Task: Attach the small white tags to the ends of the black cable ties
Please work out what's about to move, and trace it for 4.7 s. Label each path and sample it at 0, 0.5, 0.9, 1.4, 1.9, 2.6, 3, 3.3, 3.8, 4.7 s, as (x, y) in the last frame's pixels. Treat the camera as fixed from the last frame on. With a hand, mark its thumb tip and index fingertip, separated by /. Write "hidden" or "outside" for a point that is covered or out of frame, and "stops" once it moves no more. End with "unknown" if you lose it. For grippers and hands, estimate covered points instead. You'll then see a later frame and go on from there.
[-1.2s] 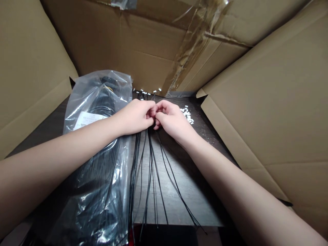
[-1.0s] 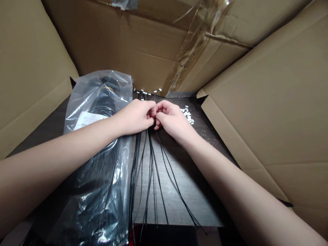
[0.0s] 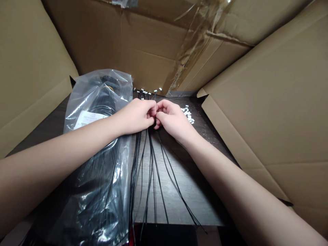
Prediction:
left hand: (151, 120)/(152, 120) (151, 119)/(153, 120) (151, 119)/(152, 120) (151, 120)/(151, 121) (151, 120)/(152, 120) (152, 117)/(155, 115) (154, 115)/(154, 112) (156, 111)/(154, 111) (158, 107)/(155, 108) (153, 109)/(155, 109)
right hand: (156, 117)/(153, 113) (156, 117)/(154, 113) (157, 117)/(154, 113) (157, 118)/(153, 113) (156, 117)/(153, 113) (156, 111)/(156, 108) (157, 110)/(157, 106) (156, 109)/(157, 104) (156, 108)/(157, 104) (153, 105)/(154, 104)

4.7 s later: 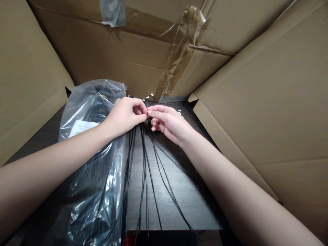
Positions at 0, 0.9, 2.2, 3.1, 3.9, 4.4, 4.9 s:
left hand: (146, 116)/(148, 116) (147, 117)/(148, 117) (149, 118)/(148, 119) (149, 120)/(148, 120) (145, 125)/(145, 124) stops
right hand: (146, 113)/(146, 111) (147, 114)/(147, 112) (147, 114)/(148, 113) (148, 115)/(149, 114) (148, 120)/(147, 119) stops

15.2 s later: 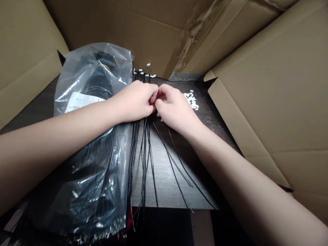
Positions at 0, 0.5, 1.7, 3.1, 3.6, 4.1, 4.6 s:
bunch of black cable ties: (147, 125) (147, 125) (147, 125) (147, 125) (146, 123) (146, 120) (146, 118)
left hand: (150, 106)/(151, 106) (150, 107)/(152, 107) (150, 106)/(151, 107) (150, 107)/(152, 107) (153, 101)/(152, 103) (156, 97)/(153, 98) (158, 91)/(155, 93)
right hand: (155, 102)/(155, 101) (157, 103)/(155, 102) (157, 103)/(155, 102) (156, 103)/(155, 102) (154, 99)/(156, 96) (156, 95)/(157, 92) (160, 91)/(160, 87)

